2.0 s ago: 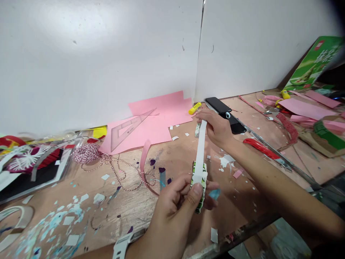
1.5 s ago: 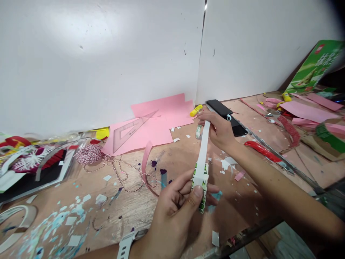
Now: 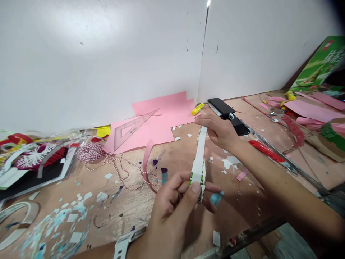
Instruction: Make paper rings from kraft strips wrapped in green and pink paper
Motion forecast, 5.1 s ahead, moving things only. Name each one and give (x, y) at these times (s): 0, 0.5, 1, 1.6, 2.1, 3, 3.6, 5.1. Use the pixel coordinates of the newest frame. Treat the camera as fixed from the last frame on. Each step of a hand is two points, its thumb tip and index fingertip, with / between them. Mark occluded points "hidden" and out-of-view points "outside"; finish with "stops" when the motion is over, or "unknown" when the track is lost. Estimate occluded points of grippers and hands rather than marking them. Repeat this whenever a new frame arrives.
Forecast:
kraft cardboard ring with green and white print: (198, 179) (206, 184) (201, 182) (195, 174) (192, 171) (211, 177) (200, 176) (160, 145)
thin roll of white double-sided tape: (203, 132) (201, 133) (206, 128) (211, 128) (212, 131) (231, 128) (221, 132) (189, 172)
left hand: (198, 185)/(207, 183) (212, 196)/(220, 192) (199, 184)/(210, 193) (197, 182)/(207, 195) (186, 178)/(194, 186) (200, 193)/(207, 182) (200, 171)/(202, 181) (160, 172)/(171, 165)
right hand: (209, 125)/(194, 124) (201, 125)/(193, 121) (205, 123)/(197, 112) (212, 121)/(201, 114) (216, 121)/(204, 115) (232, 112)/(221, 107) (223, 116)/(212, 115) (180, 172)/(186, 169)

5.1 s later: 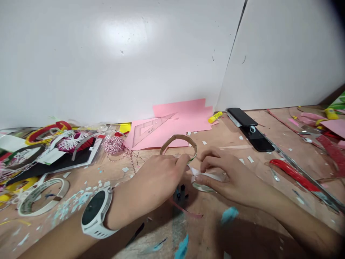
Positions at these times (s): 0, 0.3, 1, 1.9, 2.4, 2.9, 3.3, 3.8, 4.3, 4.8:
kraft cardboard ring with green and white print: (178, 149) (179, 147) (180, 145) (188, 154) (186, 144) (171, 141) (179, 151) (182, 145) (183, 146) (189, 156)
thin roll of white double-sided tape: (206, 181) (193, 183) (207, 181) (207, 177) (216, 171) (201, 165) (195, 164) (194, 153) (196, 156) (200, 165)
left hand: (176, 175)/(187, 170) (179, 172)/(186, 166) (179, 172)/(187, 169) (183, 175)/(190, 173) (177, 156)/(187, 151) (178, 147)/(185, 137) (199, 171)/(192, 175) (197, 162)/(186, 168) (200, 164)/(187, 171) (206, 174)/(194, 182)
right hand: (198, 179)/(203, 178) (190, 179)/(192, 171) (193, 167)/(196, 159) (201, 172)/(195, 169) (208, 161)/(206, 160) (203, 155)/(204, 148) (203, 163)/(203, 147) (198, 159)/(207, 141) (206, 148)/(217, 138) (204, 156)/(218, 134)

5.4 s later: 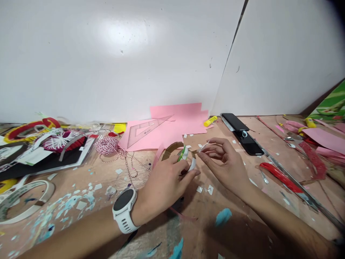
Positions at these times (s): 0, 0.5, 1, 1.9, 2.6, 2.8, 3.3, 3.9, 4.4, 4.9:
kraft cardboard ring with green and white print: (175, 154) (172, 149) (176, 142) (174, 145) (174, 142) (173, 141) (163, 140) (177, 145) (182, 148) (189, 152)
thin roll of white double-sided tape: (191, 164) (191, 161) (186, 179) (188, 179) (185, 178) (186, 177) (185, 163) (213, 150) stops
left hand: (195, 170)/(187, 176) (198, 173)/(192, 163) (185, 165)/(186, 162) (182, 164)/(184, 163) (185, 160)/(188, 160) (185, 161)/(186, 160) (181, 156)/(181, 147) (174, 163)/(185, 156) (174, 164)/(180, 163) unknown
right hand: (200, 156)/(208, 142) (200, 155)/(205, 144) (195, 164)/(193, 154) (199, 157)/(195, 159) (202, 169)/(192, 162) (204, 172)/(192, 161) (194, 162)/(190, 151) (218, 144)/(221, 146) (206, 148)/(202, 148) (191, 166)/(188, 161)

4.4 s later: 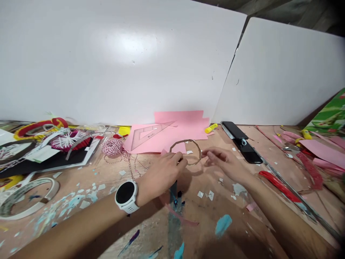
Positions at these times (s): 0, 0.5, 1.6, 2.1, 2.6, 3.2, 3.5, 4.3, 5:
kraft cardboard ring with green and white print: (185, 153) (192, 156) (194, 157) (197, 158) (194, 158) (198, 165) (200, 158) (202, 162) (200, 165)
right hand: (208, 153)/(204, 153) (194, 170)/(191, 165) (205, 161)/(200, 165) (211, 152)/(205, 156) (208, 163)/(207, 156) (207, 168)/(208, 162) (205, 168)/(204, 158) (197, 175)/(194, 165) (196, 175)/(189, 165)

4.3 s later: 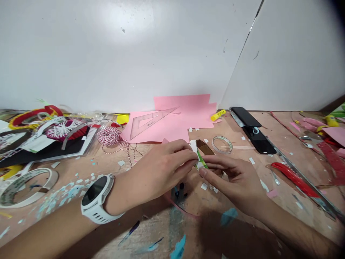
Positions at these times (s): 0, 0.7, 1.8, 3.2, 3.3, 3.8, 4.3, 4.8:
kraft cardboard ring with green and white print: (208, 156) (205, 159) (200, 170) (200, 171) stops
left hand: (195, 165)/(200, 162) (191, 166)/(201, 167) (190, 173)/(196, 173) (193, 172)/(197, 170) (193, 172)/(197, 169) (196, 171)/(197, 169) stops
right hand: (201, 170)/(198, 159) (200, 172)/(192, 158) (196, 181)/(186, 168) (198, 182)/(190, 167) (199, 181)/(191, 169) (199, 179)/(190, 166) (200, 183)/(192, 166) (201, 185)/(194, 166)

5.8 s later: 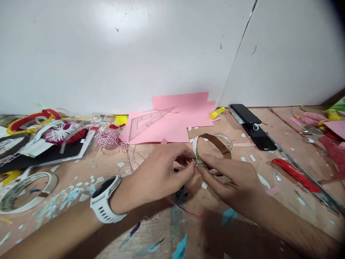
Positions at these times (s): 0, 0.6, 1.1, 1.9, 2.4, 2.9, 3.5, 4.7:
kraft cardboard ring with green and white print: (212, 154) (212, 155) (210, 155) (210, 157) (210, 164) (208, 166) (208, 165) (208, 175)
left hand: (193, 164)/(199, 165) (192, 163)/(196, 166) (189, 163)/(194, 167) (196, 165)/(190, 167) (189, 166)/(187, 171) (170, 151)/(165, 157) (168, 144)/(163, 151) (184, 167)/(175, 177)
right hand: (204, 170)/(194, 156) (202, 172)/(193, 158) (201, 170)/(195, 158) (203, 170)/(196, 158) (205, 172)/(192, 162) (219, 166)/(215, 164) (198, 190)/(199, 161) (200, 182)/(192, 160)

